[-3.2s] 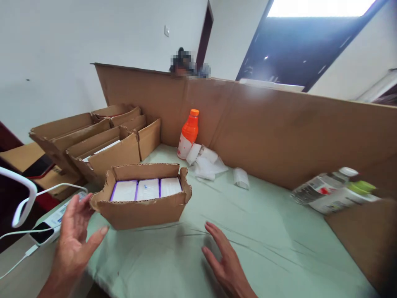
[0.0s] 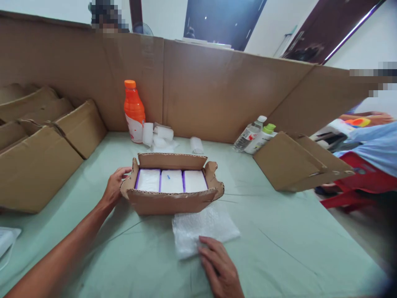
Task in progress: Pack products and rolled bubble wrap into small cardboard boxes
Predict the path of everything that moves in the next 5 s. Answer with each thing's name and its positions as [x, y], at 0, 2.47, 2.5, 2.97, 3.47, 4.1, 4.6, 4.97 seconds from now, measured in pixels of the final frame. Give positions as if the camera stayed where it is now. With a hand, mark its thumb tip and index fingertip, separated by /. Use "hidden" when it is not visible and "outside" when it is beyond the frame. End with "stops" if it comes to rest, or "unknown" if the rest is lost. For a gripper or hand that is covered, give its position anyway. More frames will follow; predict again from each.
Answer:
wide bubble wrap sheet: [203, 229] [193, 231] [193, 231] [193, 231] [193, 231] [179, 234] [175, 250] [177, 265]
right hand: [207, 259]/[198, 250] [224, 234]/[220, 223] [224, 234]/[220, 224] [216, 236]/[210, 226] [203, 245]/[197, 235] [211, 248]/[198, 240] [206, 245]/[205, 216] [212, 258]/[203, 254]

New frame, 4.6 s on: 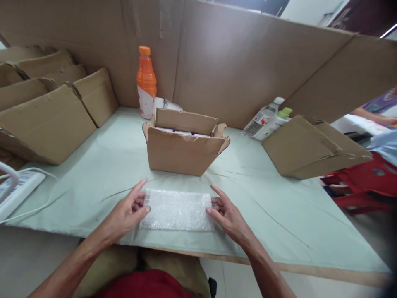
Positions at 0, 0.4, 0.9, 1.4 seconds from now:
wide bubble wrap sheet: [178, 210] [180, 218] [187, 134] [188, 136]
left hand: [149, 205]/[147, 183] [147, 208]/[158, 211] [162, 122]/[163, 129] unknown
right hand: [208, 207]/[209, 186] [213, 214]/[205, 211] [221, 132]/[211, 136] [219, 130]/[209, 132]

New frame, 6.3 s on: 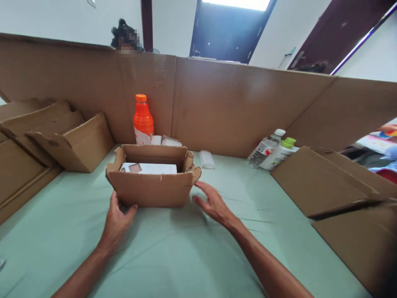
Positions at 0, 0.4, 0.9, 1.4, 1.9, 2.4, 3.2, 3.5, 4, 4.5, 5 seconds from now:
small cardboard box with white product: [153, 178] [149, 180] [150, 181] [150, 181] [150, 181] [150, 181] [115, 188] [112, 188] [117, 186] [122, 189] [115, 191]
bubble wrap strip: [207, 159] [207, 157] [217, 214] [205, 247] stops
bubble wrap strip: [171, 142] [171, 142] [171, 142] [171, 142] [171, 142] [171, 142] [171, 142] [171, 142] [176, 139] [217, 166] [238, 199]
left hand: [136, 201]/[125, 191] [135, 202]/[125, 192] [126, 214]/[103, 193] [144, 274]/[143, 245] [160, 290]/[165, 259] [132, 257]/[126, 225] [105, 209]/[86, 202] [112, 209]/[89, 197] [117, 206]/[89, 190] [111, 209]/[88, 195] [99, 225]/[57, 211]
right hand: [194, 194]/[191, 184] [211, 163]/[209, 158] [234, 222]/[231, 214] [262, 258]/[246, 251] outside [226, 270]/[220, 254] [163, 210]/[160, 189] [182, 168]/[176, 165] [181, 142]/[180, 135] [242, 158]/[246, 151] [249, 176]/[245, 168]

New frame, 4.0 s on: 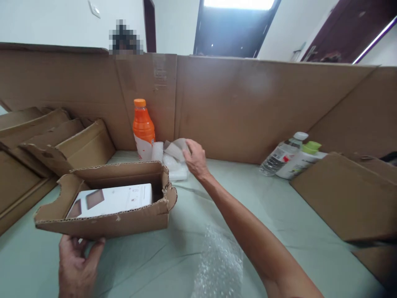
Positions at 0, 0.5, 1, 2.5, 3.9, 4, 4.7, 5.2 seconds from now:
small cardboard box with white product: [110, 205] [117, 208] [105, 214] stops
bubble wrap strip: [218, 265] [218, 265] [218, 265] outside [213, 263] [211, 269] [211, 286] outside
bubble wrap strip: [177, 149] [229, 187] [265, 247] outside [229, 292] outside outside outside
left hand: [109, 230]/[79, 210] [103, 234]/[79, 215] [86, 258]/[36, 243] outside outside outside outside outside
right hand: [183, 150]/[182, 142] [258, 172]/[263, 163] [273, 198]/[266, 187] outside outside outside outside outside

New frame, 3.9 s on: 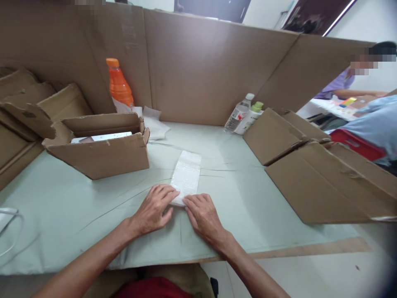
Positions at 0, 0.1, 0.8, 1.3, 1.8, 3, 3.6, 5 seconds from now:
bubble wrap strip: [184, 184] [183, 186] [182, 192] [184, 201] [175, 212] [180, 209] [181, 210] [169, 121]
bubble wrap strip: [185, 178] [184, 181] [182, 189] [184, 199] [172, 214] [174, 213] [173, 212] [131, 112]
left hand: [169, 204]/[180, 193] [166, 207]/[178, 200] [168, 220]/[178, 208] [172, 206]/[176, 195] [173, 219]/[172, 206] [167, 236]/[164, 203] [162, 222]/[172, 210] [117, 172]/[134, 167]
right hand: [187, 208]/[181, 205] [187, 208]/[182, 208] [188, 216]/[180, 212] [188, 222]/[183, 212] [178, 224]/[174, 219] [175, 211]/[170, 206] [171, 221]/[168, 199] [124, 116]/[138, 114]

